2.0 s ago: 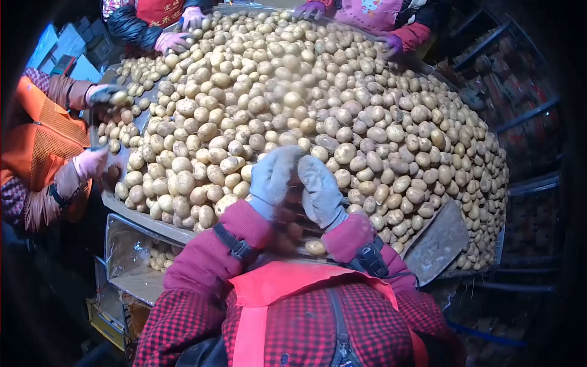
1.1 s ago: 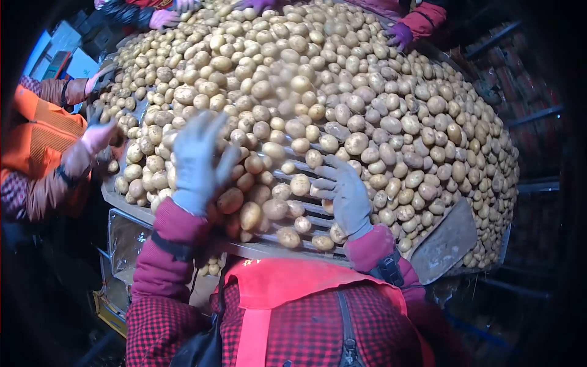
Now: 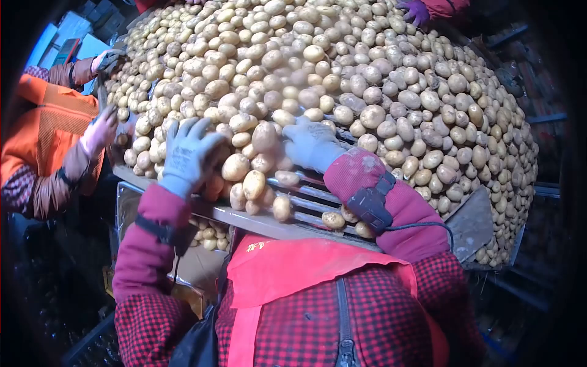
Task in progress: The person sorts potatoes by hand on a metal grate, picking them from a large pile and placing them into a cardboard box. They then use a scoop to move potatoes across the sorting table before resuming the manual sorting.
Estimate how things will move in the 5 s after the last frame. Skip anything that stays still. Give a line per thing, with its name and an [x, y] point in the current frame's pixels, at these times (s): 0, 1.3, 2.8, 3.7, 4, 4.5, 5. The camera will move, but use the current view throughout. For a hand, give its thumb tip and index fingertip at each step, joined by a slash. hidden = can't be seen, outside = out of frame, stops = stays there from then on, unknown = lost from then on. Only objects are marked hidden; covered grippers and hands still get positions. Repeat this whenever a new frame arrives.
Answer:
round pale potato: hidden hidden [170, 242] [177, 228] [175, 233] hidden hidden
left hand: [217, 150]/[221, 138] [342, 224]/[371, 212] [150, 239]/[170, 226] [187, 232]/[162, 221] [183, 231]/[164, 225] [201, 183]/[179, 163] [338, 166]/[360, 150]
right hand: [286, 145]/[287, 138] [412, 203]/[403, 192] [320, 167]/[313, 160] [320, 164]/[312, 158] [319, 164]/[312, 157] [339, 163]/[329, 157] [397, 187]/[382, 176]

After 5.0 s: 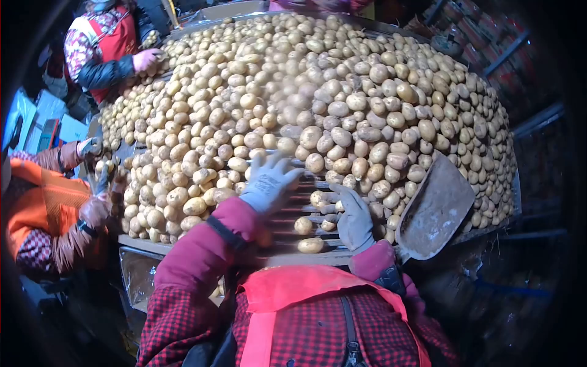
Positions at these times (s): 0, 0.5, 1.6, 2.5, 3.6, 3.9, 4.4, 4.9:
left hand: [290, 190]/[303, 170] [280, 113]/[284, 90] [297, 89]/[296, 81] [297, 102]/[293, 94] [295, 138]/[299, 122] [293, 177]/[301, 164] [283, 114]/[276, 110] [283, 115]/[281, 113]
right hand: [343, 190]/[329, 185] [332, 180]/[317, 179] [329, 181]/[314, 177] [327, 191]/[312, 177] [323, 191]/[312, 179] [325, 184]/[313, 178] [324, 185]/[311, 180] [332, 173]/[312, 174]

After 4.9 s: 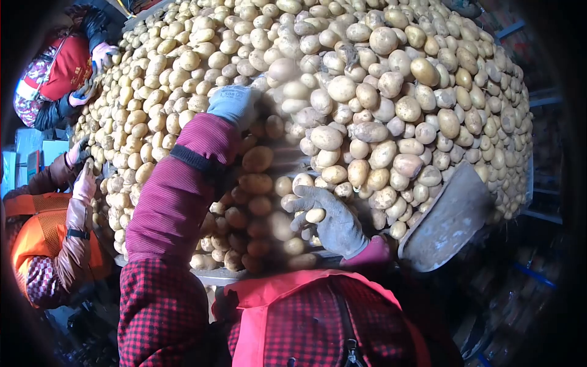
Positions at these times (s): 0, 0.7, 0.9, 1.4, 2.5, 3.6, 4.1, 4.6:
handful of small potatoes: [315, 216] [312, 217] [307, 224] [311, 214] [306, 204] stops
left hand: [253, 106]/[252, 102] [245, 130]/[244, 121] [248, 136]/[243, 127] [261, 131]/[257, 106] [220, 92]/[224, 85] [250, 76]/[235, 79] [249, 93]/[244, 82] [307, 133]/[311, 96]
right hand: [320, 192]/[294, 192] [316, 192]/[293, 193] [317, 194]/[286, 194] [318, 194]/[299, 182] [313, 179]/[289, 180] [324, 174]/[291, 169] [314, 173]/[287, 171] [319, 176]/[294, 171]

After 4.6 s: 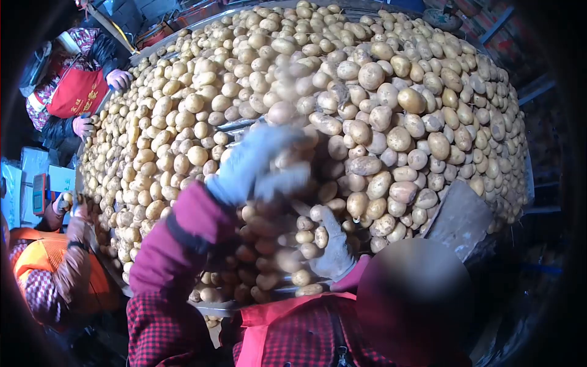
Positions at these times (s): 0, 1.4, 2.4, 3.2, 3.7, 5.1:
handful of small potatoes: [310, 235] [305, 250] [305, 252] [307, 244] stops
left hand: [306, 174]/[307, 139] [305, 95]/[300, 79] [248, 156]/[246, 148] [267, 160]/[264, 150] [266, 190]/[263, 181] [292, 181]/[281, 165]
right hand: [320, 211]/[296, 207] [307, 228]/[276, 228] [307, 227]/[281, 227] [313, 222]/[284, 222] [313, 222]/[285, 219] [320, 222]/[293, 231]

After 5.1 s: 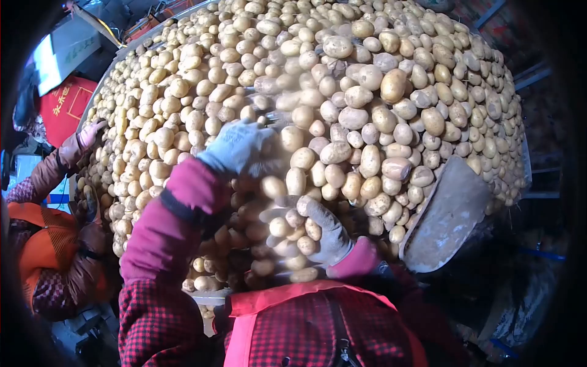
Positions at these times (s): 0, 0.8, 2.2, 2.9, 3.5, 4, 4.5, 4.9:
handful of small potatoes: [299, 228] [320, 229] [319, 224] [320, 224] [324, 224] [322, 224] [320, 226] [323, 218]
left hand: [280, 160]/[268, 144] [286, 137]/[282, 112] [250, 133]/[259, 116] [250, 135]/[248, 129] [287, 190]/[291, 155] [266, 165]/[277, 139] [266, 166]/[277, 139] [263, 157]/[277, 135]
right hand: [309, 201]/[282, 211] [333, 202]/[311, 207] [327, 204]/[315, 199] [330, 199]/[308, 200] [342, 192]/[311, 197] [337, 195]/[319, 211] [334, 203]/[309, 199] [338, 194]/[319, 195]

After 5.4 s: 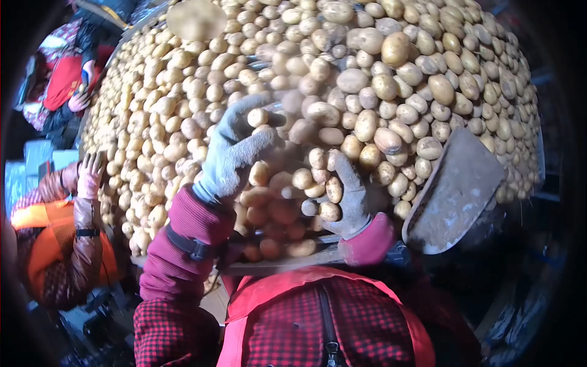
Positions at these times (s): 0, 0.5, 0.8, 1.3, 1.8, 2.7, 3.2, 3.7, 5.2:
handful of small potatoes: [320, 183] [296, 222] [273, 256] [223, 318] [187, 336] hidden hidden hidden hidden
few small yellow potatoes: [260, 120] [220, 246] [221, 288] [216, 331] [228, 352] hidden hidden hidden hidden
left hand: [270, 132]/[267, 99] [226, 257]/[215, 222] [227, 296]/[213, 272] [224, 336]/[207, 323] [224, 357]/[220, 347] [166, 342]/[164, 341] [153, 306]/[141, 295] [298, 212]/[290, 165] [154, 255]/[169, 232]
right hand: [341, 153]/[316, 165] [310, 189]/[274, 196] [274, 225]/[249, 237] [203, 310]/[204, 309] [166, 332]/[174, 334] [170, 308]/[175, 302] [228, 290]/[222, 278] [345, 242]/[336, 214] [185, 221]/[160, 202]

